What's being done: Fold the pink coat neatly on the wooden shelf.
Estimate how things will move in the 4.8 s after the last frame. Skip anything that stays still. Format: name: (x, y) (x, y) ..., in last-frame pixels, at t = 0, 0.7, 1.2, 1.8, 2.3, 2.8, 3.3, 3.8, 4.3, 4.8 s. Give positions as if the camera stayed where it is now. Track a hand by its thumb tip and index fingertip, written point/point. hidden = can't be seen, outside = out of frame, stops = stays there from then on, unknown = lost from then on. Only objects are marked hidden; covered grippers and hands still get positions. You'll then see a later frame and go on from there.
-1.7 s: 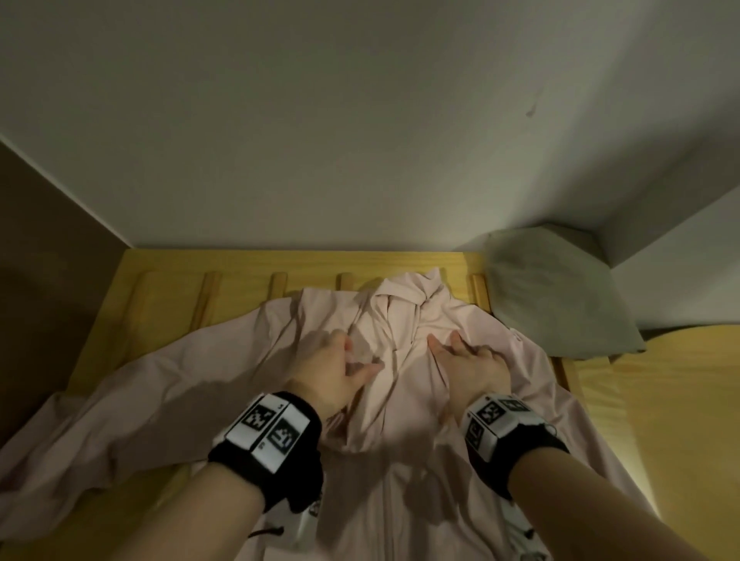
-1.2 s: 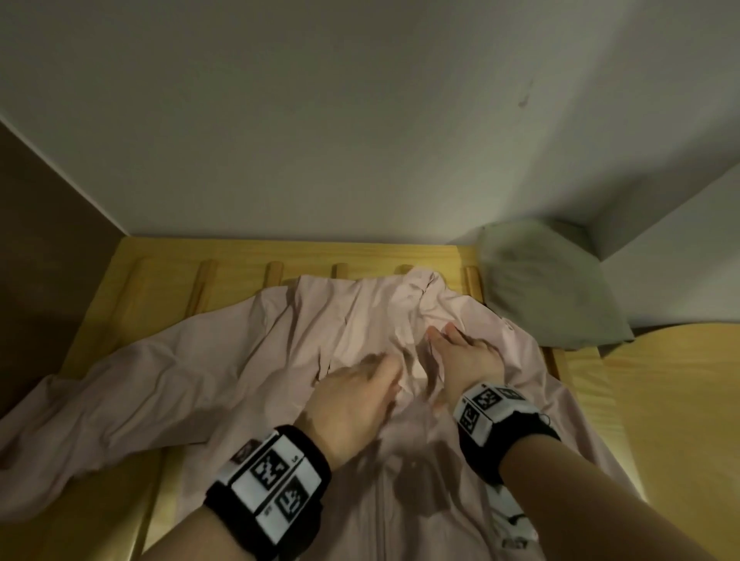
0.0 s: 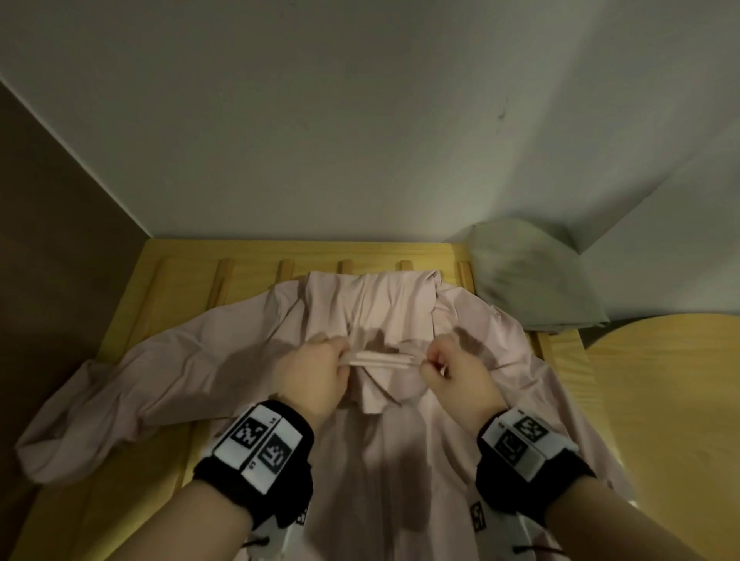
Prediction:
pink hooded coat: (382, 422) (384, 442) (385, 451) (383, 446) (389, 464) (398, 465) (407, 452) (421, 435) (415, 427) (410, 433)
left hand: (346, 350)/(349, 343) (347, 438)/(347, 431) (373, 449)/(356, 460) (445, 440)/(453, 388) (469, 440)/(476, 393) (528, 435)/(530, 382) (520, 418)/(531, 386) (546, 433)/(559, 380) (556, 453)/(558, 367) (548, 458)/(554, 364)
right hand: (420, 363)/(432, 367) (426, 458)/(441, 461) (467, 431)/(462, 420) (576, 446)/(578, 431) (695, 433)/(682, 419) (716, 452)/outside outside (710, 487)/(702, 476) (619, 446)/(592, 456) (621, 437)/(607, 422)

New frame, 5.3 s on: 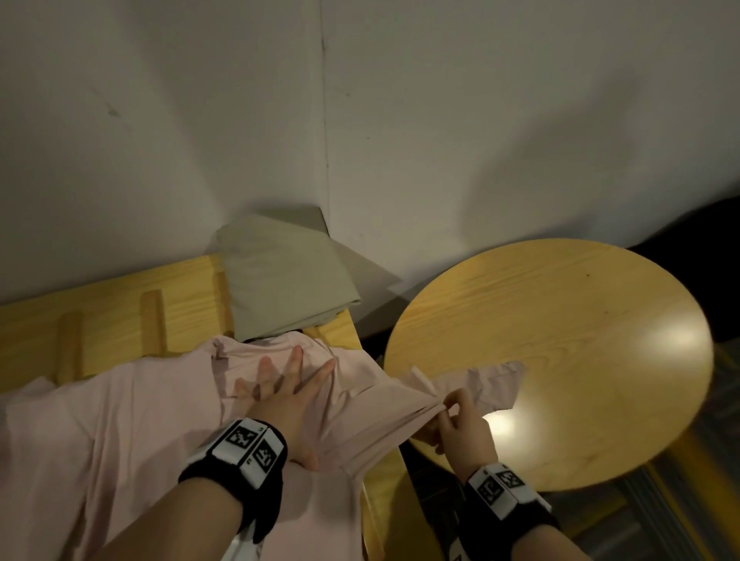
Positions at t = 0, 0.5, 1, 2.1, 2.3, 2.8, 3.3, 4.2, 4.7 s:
pink hooded coat: (145, 503) (145, 499) (142, 498) (153, 487) (158, 486) (150, 491) (101, 552) outside outside
left hand: (318, 464)/(327, 358) (322, 464)/(327, 358) (324, 463)/(329, 357) (322, 464)/(326, 357) (323, 461)/(326, 358) (324, 462)/(328, 357) (294, 448)/(270, 373) outside outside
right hand: (438, 405)/(441, 407) (424, 391)/(444, 348) (474, 379)/(478, 362) (535, 446)/(536, 419) (540, 435)/(531, 419) (596, 398)/(585, 382) (471, 299)/(495, 227) outside (228, 497)/(230, 453)

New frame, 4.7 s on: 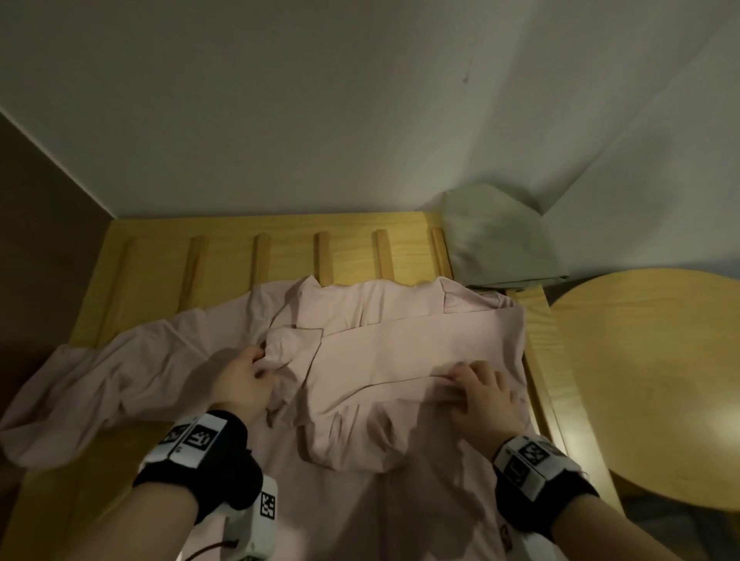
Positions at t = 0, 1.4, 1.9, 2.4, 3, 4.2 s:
pink hooded coat: (376, 434) (373, 441) (377, 431) (380, 432) (372, 439) (360, 431)
left hand: (263, 370)/(268, 363) (222, 375)/(223, 343) (294, 388)/(275, 325) (262, 369)/(246, 336) (128, 396)/(105, 358) (138, 385)/(128, 373)
right hand: (452, 403)/(447, 371) (509, 346)/(534, 333) (530, 324)/(531, 331) (529, 325)/(540, 318) (344, 395)/(342, 342) (318, 416)/(301, 368)

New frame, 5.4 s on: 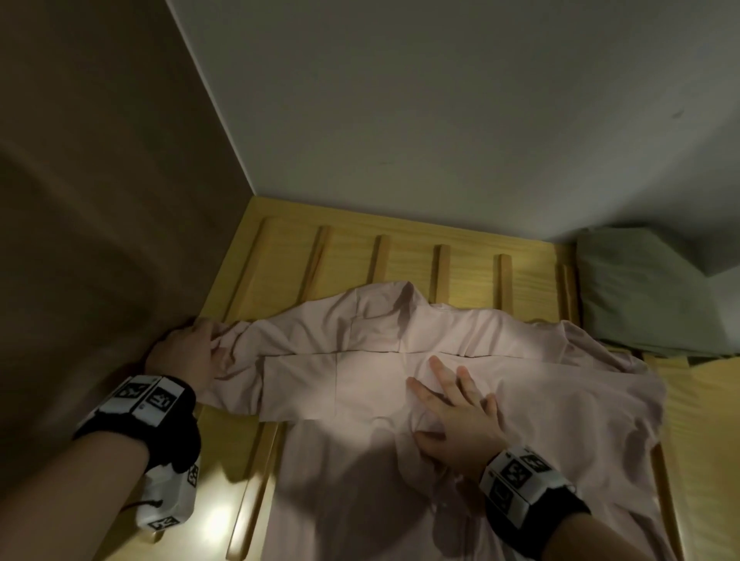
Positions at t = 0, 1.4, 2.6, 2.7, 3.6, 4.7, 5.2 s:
pink hooded coat: (462, 457) (459, 464) (474, 463) (473, 463) (463, 460) (470, 459) (483, 473)
left hand: (224, 344)/(214, 334) (240, 390)/(242, 335) (380, 416)/(377, 357) (372, 425)/(384, 380) (233, 394)/(229, 399) (316, 450)/(319, 415) (415, 495)/(414, 449)
right hand: (415, 434)/(406, 378) (371, 425)/(362, 384) (420, 427)/(416, 386) (430, 415)/(426, 364) (403, 411)/(402, 381) (425, 365)/(422, 370) (412, 464)/(401, 453)

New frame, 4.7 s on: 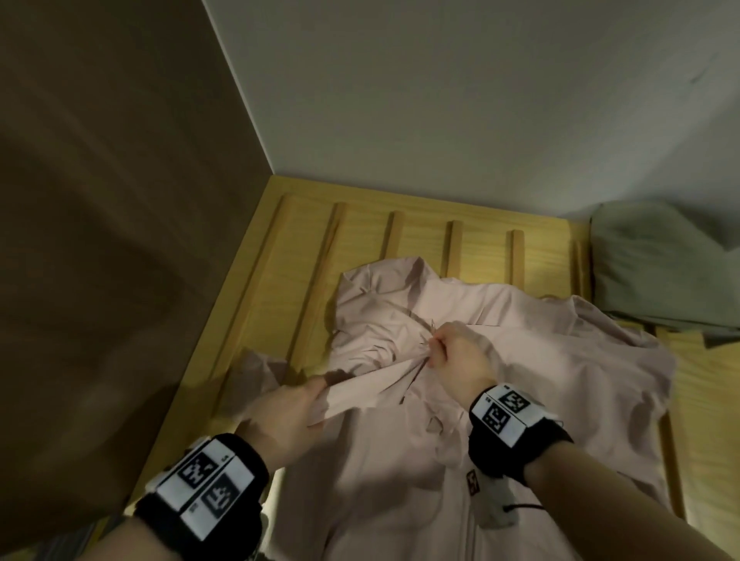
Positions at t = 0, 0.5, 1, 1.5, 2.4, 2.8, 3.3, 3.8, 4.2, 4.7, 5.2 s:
pink hooded coat: (474, 422) (486, 433) (492, 440) (498, 449) (491, 442) (485, 436) (489, 433) (499, 439) (488, 439) (476, 439) (475, 433)
left hand: (329, 409)/(332, 379) (420, 451)/(421, 411) (489, 494)/(487, 454) (591, 474)/(585, 420) (479, 416)/(479, 389) (489, 349)/(494, 332) (461, 316)/(448, 316) (408, 335)/(386, 316) (371, 367)/(349, 358) (342, 364)/(331, 360) (375, 332)/(356, 318)
right hand: (433, 336)/(431, 341) (418, 424)/(408, 413) (532, 409)/(521, 376) (592, 459)/(575, 479) (721, 436)/(708, 457) (738, 457)/(729, 456) outside (686, 404)/(698, 413) (600, 380)/(595, 362) (633, 403)/(666, 393) (632, 389)/(628, 382)

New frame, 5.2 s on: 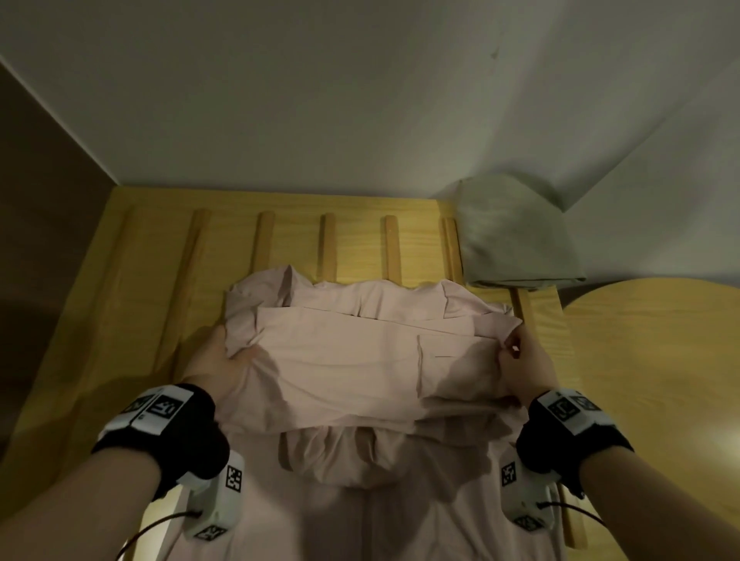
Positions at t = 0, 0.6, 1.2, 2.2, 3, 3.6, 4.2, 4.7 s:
pink hooded coat: (368, 426) (334, 371) (330, 357) (323, 364) (324, 363) (320, 364) (314, 374) (312, 386)
left hand: (253, 343)/(234, 331) (191, 272)/(188, 271) (208, 311)/(184, 305) (185, 302)/(169, 282) (167, 282)/(157, 281) (186, 345)/(165, 340) (171, 436)/(137, 462) (170, 477)/(158, 440)
right hand: (505, 349)/(501, 344) (465, 266)/(458, 266) (450, 293)/(470, 268) (430, 323)/(428, 282) (419, 316)/(425, 273) (370, 301)/(350, 269) (156, 362)/(154, 342) (174, 336)/(160, 339)

